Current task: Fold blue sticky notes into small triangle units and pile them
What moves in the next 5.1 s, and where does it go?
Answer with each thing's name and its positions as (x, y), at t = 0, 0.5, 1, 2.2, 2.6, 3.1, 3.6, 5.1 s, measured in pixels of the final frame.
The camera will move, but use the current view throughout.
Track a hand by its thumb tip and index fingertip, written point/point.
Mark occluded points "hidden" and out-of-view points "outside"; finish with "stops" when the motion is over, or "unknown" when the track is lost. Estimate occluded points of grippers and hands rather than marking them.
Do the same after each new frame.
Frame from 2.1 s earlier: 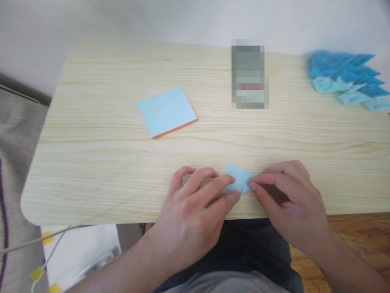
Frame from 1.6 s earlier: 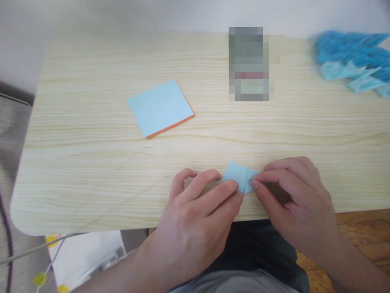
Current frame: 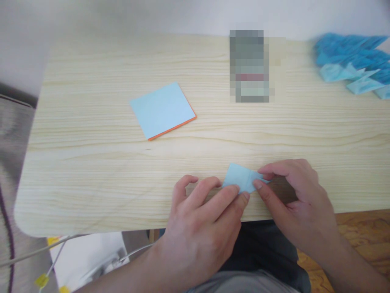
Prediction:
folded light blue sticky note: (243, 178) (243, 178) (246, 179) (248, 193) (245, 193) (250, 188) (247, 187) (249, 209)
left hand: (238, 212)/(252, 199) (239, 213)/(252, 199) (237, 213)/(252, 202) (234, 219)/(248, 212) (237, 218)/(245, 213) (245, 199)/(243, 197) (241, 194)/(240, 191) (254, 246)/(263, 226)
right hand: (259, 183)/(262, 175) (266, 185)/(266, 179) (267, 184)/(272, 172) (258, 195)/(255, 186) (258, 195)/(248, 187) (259, 196)/(251, 193) (256, 199)/(253, 193) (262, 194)/(250, 194)

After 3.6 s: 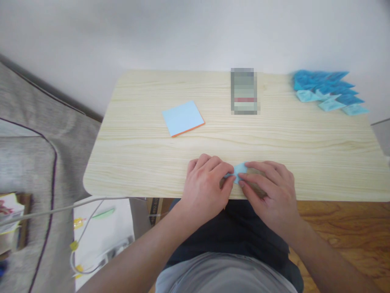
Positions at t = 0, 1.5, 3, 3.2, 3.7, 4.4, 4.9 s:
folded light blue sticky note: (238, 173) (239, 188) (239, 191) (239, 187) (239, 184) stops
left hand: (233, 176)/(232, 175) (240, 211)/(247, 199) (238, 200)/(235, 198) (238, 198)/(234, 192) (236, 193)/(231, 192) (230, 187)/(234, 192) (226, 187)/(234, 189)
right hand: (245, 183)/(242, 177) (249, 179)/(240, 178) (252, 200)/(245, 192) (253, 195)/(245, 189) (253, 193)/(245, 187) (251, 187)/(250, 186) (240, 187)/(250, 186)

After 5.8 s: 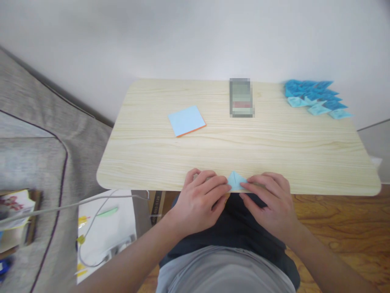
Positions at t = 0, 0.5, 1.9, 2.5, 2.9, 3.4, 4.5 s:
folded light blue sticky note: (235, 182) (236, 183) (235, 168) stops
left hand: (225, 194)/(233, 191) (225, 194)/(231, 191) (222, 173)/(228, 174) (224, 174)/(225, 175) (225, 175)/(224, 175) (230, 172)/(228, 174) (227, 173)/(222, 174)
right hand: (246, 193)/(242, 185) (247, 194)/(245, 185) (247, 179)/(242, 177) (241, 177)/(239, 175) (244, 176)/(242, 175) (247, 175)/(247, 174) (246, 172)/(250, 173)

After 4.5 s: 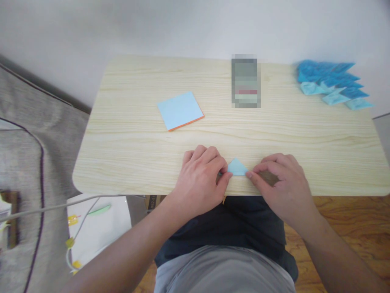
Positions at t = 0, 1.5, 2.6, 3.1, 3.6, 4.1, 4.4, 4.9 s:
folded light blue sticky note: (237, 168) (237, 168) (236, 179) (258, 171) hidden outside outside hidden
left hand: (229, 174)/(224, 175) (229, 183)/(236, 178) (223, 201)/(231, 191) (249, 181)/(256, 178) unknown
right hand: (250, 173)/(255, 173) (250, 173)/(254, 172) (244, 198)/(239, 188) (273, 174)/(268, 173) unknown

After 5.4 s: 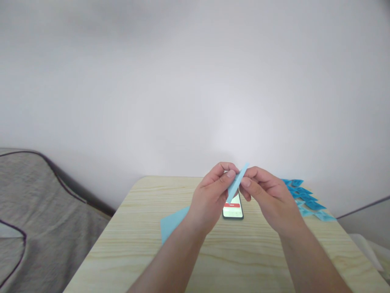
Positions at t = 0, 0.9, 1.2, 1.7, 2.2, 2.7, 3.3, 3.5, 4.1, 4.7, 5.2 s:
folded light blue sticky note: (236, 184) (239, 187) (249, 187) (255, 194) (244, 192) (235, 181) (234, 184) (234, 185) (239, 177) (242, 186) (245, 182)
left hand: (237, 169)/(239, 174) (235, 171)/(238, 177) (240, 183)/(243, 171) (247, 190)/(251, 181) (236, 180)/(238, 182) (233, 170)/(230, 176) (234, 170)/(230, 175) (235, 170)/(231, 170) (234, 174)/(234, 178) (239, 179)/(239, 186) (242, 185)/(245, 185)
right hand: (244, 179)/(241, 188) (242, 181)/(244, 190) (247, 178)/(242, 182) (240, 186)/(249, 170) (244, 185)/(245, 180) (238, 183)/(238, 182) (241, 183)/(236, 176) (243, 184)/(237, 180) (246, 179)/(242, 174) (246, 178)/(244, 180) (247, 184)/(248, 182)

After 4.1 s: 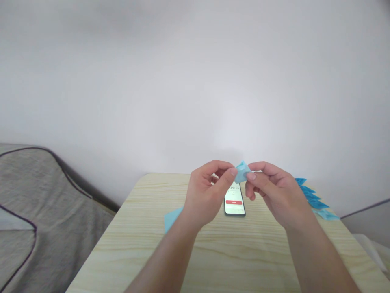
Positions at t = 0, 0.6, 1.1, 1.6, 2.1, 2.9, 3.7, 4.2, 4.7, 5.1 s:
folded light blue sticky note: (241, 173) (245, 182) (248, 178) (250, 183) (248, 181) (245, 176) stops
left hand: (237, 170)/(237, 174) (242, 175)/(241, 182) (245, 180)/(247, 180) (246, 185)/(250, 183) (243, 185)/(248, 183) (237, 173)/(238, 177) (243, 176)/(241, 176) stops
right hand: (249, 175)/(245, 170) (248, 174)/(247, 177) (250, 180)/(250, 178) (253, 183)/(253, 185) (251, 181)/(252, 178) (252, 186)/(253, 182) (250, 185)/(250, 185) (250, 184)/(248, 185) (249, 183)/(249, 186) (252, 187)/(254, 179)

